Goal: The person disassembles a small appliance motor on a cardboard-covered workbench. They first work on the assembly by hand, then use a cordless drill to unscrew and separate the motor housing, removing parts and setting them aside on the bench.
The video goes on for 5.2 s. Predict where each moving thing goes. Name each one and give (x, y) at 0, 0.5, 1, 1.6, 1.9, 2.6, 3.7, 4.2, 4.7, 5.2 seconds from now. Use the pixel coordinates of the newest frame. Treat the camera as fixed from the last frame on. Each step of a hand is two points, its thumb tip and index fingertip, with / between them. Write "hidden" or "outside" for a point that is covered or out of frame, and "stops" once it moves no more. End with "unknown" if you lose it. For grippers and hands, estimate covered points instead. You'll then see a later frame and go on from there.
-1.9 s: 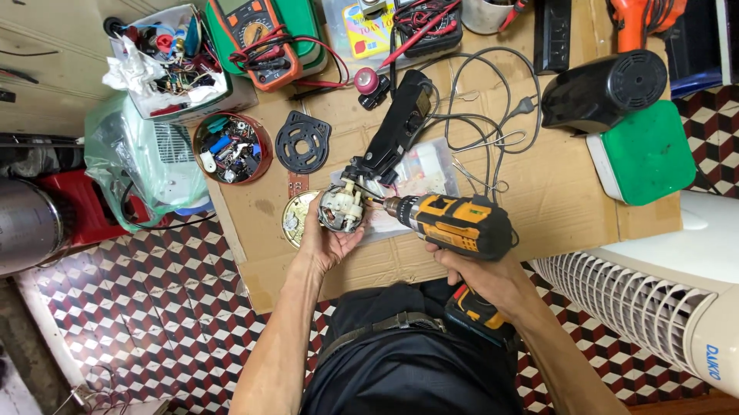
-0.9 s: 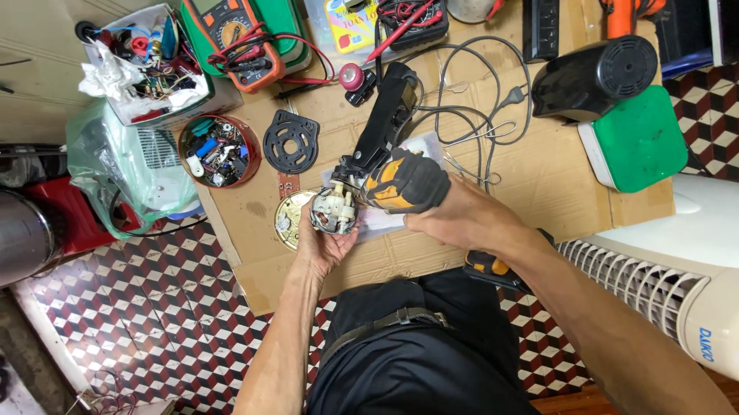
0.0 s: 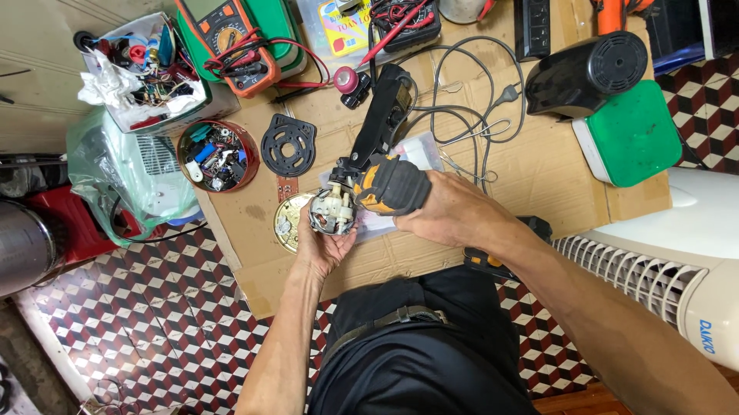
yellow and black cordless drill: (393, 188) (392, 188) (393, 189) (398, 190) (418, 212) (432, 247) (399, 244) stops
fan motor with shaft and black neck: (331, 214) (331, 214) (333, 214) (333, 214) (335, 213) (344, 211) (349, 211) stops
metal motor end cover with white gearbox: (334, 210) (333, 210) (335, 210) (335, 209) (337, 209) (347, 204) (353, 205) stops
right hand: (402, 220)/(415, 210) (403, 225)/(416, 216) (401, 228)/(413, 215) (402, 230)/(406, 210) (414, 251)/(421, 230) (419, 283)/(414, 265) (392, 279)/(397, 265) stops

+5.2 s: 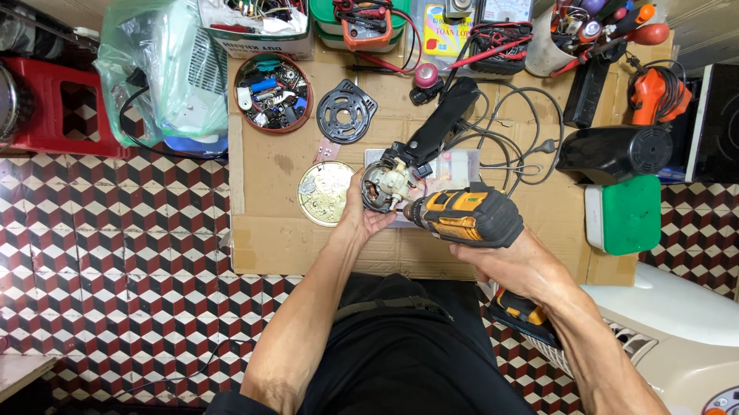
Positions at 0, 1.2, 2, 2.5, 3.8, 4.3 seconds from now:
yellow and black cordless drill: (469, 216) (595, 254) (557, 217) stops
metal motor end cover with white gearbox: (390, 183) (388, 179) (407, 193) (413, 199) stops
left hand: (360, 167)/(389, 191) (356, 164)/(381, 185) (373, 176)/(378, 188) (390, 181)/(378, 187) (379, 180)/(378, 191) (363, 178)/(368, 190)
right hand: (451, 250)/(454, 243) (564, 263)/(563, 249) (498, 221)/(498, 216) (410, 193)/(406, 192) (419, 200)/(414, 194) (486, 205)/(482, 202)

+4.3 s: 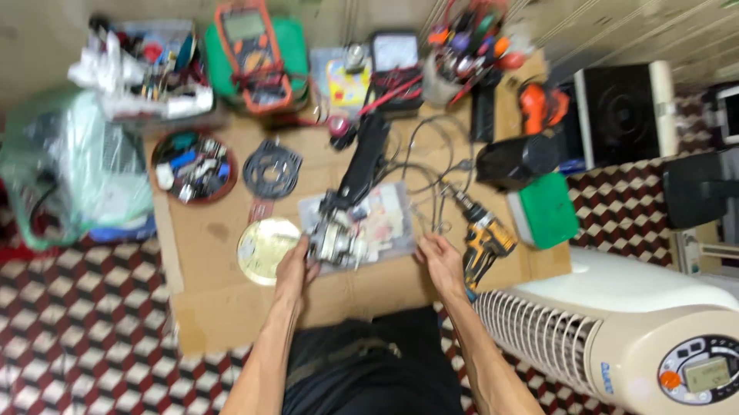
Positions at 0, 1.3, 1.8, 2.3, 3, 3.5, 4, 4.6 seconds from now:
fan motor with shaft and black neck: (329, 241) (315, 268) (319, 262) (345, 235) (342, 248) (334, 252) stops
metal motor end cover with white gearbox: (350, 248) (345, 266) (351, 258) (372, 239) (362, 256) (351, 255) stops
orange-handled knife: hidden hidden outside (468, 95) (393, 290) (375, 300) (348, 308) (340, 311)
left hand: (303, 240)/(312, 248) (299, 258)/(291, 259) (306, 256)/(300, 253) (322, 232)/(323, 233) (310, 247)/(316, 248) (307, 278)/(306, 271) (329, 279)/(330, 234) (332, 281)/(334, 236)
right hand: (422, 239)/(420, 236) (468, 15)/(466, 8) (494, 1)/(494, 2) (629, 128)/(627, 109) (393, 316)/(382, 307) (369, 328)/(380, 302) (356, 324)/(351, 321) (344, 324)/(341, 309)

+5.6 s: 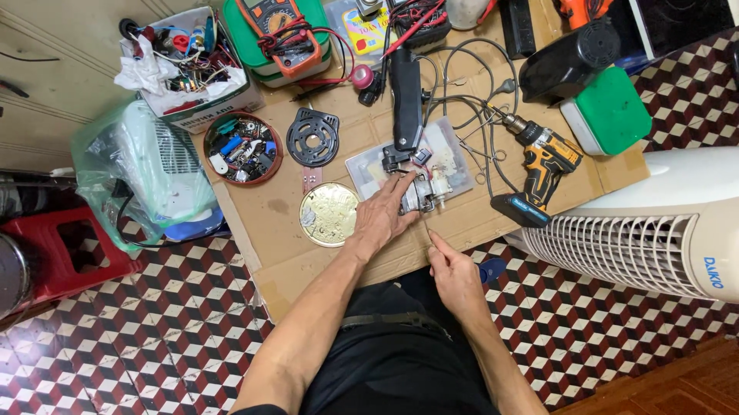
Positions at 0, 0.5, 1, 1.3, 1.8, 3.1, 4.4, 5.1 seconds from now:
fan motor with shaft and black neck: (411, 195) (412, 195) (414, 192) (421, 185) (423, 185) (420, 192) stops
metal motor end cover with white gearbox: (432, 189) (433, 189) (436, 187) (445, 181) stops
orange-handled knife: (431, 242) (439, 236) (492, 178) (503, 130) (501, 122) stops
left hand: (416, 218)/(411, 172) (417, 219)/(409, 170) (414, 218)/(393, 178) (401, 218)/(389, 214) (407, 195)/(407, 200) (416, 189)/(401, 188) stops
right hand: (433, 250)/(432, 233) (443, 251)/(441, 234) (489, 188)/(488, 184) (483, 156)/(488, 145) (443, 181)/(437, 174) (434, 190)/(434, 184) (439, 188)/(439, 183) (441, 187)/(444, 183)

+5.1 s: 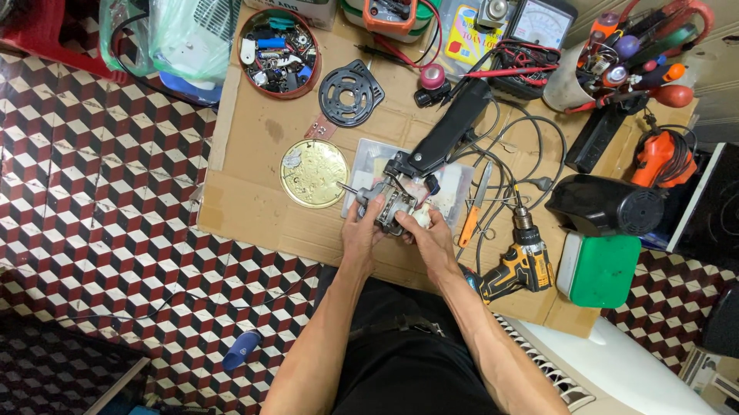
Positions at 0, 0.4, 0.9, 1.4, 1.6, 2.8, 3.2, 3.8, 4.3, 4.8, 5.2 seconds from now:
fan motor with shaft and black neck: (385, 206) (383, 206) (382, 205) (369, 190) stops
metal motor end cover with white gearbox: (409, 217) (412, 217) (416, 219) (448, 212) (457, 211) (462, 213) (465, 221) (476, 234) (459, 233) (453, 229) (454, 225)
left hand: (378, 199)/(371, 191) (379, 199)/(371, 191) (380, 199)/(371, 191) (366, 183)/(348, 178) (371, 183)/(344, 177) (349, 209)/(333, 194) (403, 232)/(403, 216) (451, 248)/(453, 229) (450, 252)/(449, 230) (430, 231)/(436, 221) (402, 219)/(409, 213)
right hand: (401, 214)/(409, 211) (408, 217)/(415, 214) (419, 218)/(423, 216) (459, 212)/(455, 211) (483, 208)/(468, 211) (484, 209)/(467, 206) (493, 220)/(475, 213) (504, 227)/(480, 218) (488, 225)/(468, 218) (479, 220)/(463, 212) (478, 219)/(463, 216)

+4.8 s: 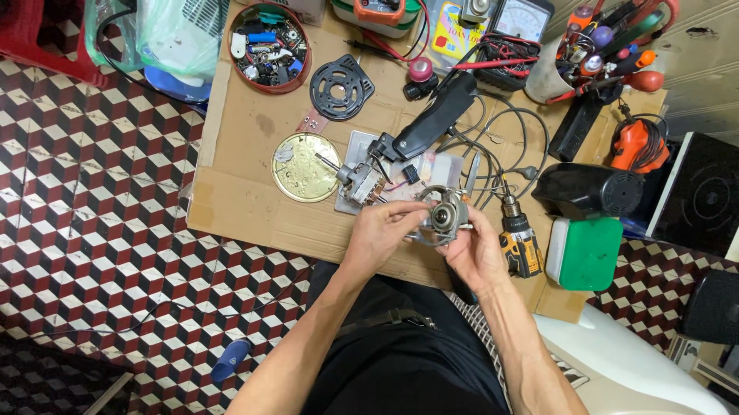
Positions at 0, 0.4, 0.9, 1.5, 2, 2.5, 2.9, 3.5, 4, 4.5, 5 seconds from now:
metal motor end cover with white gearbox: (443, 216) (444, 214) (446, 216) (447, 218) (446, 220) (447, 209) (450, 201) (448, 197) (443, 186) (437, 179) (444, 187)
left hand: (422, 216)/(426, 207) (394, 205)/(400, 202) (396, 214)/(398, 203) (395, 216)/(397, 204) (383, 216)/(385, 205) (350, 217)/(351, 206) (357, 219)/(358, 208) (362, 223)/(363, 211) (366, 227)/(364, 214) stops
right hand: (468, 205)/(452, 199) (467, 206)/(452, 204) (468, 210)/(448, 205) (469, 209)/(444, 204) (469, 209)/(447, 203) (463, 200)/(453, 195) (475, 197)/(461, 197) (466, 190)/(459, 187) (459, 176)/(451, 175) (453, 164)/(442, 166) (449, 186)/(466, 161)

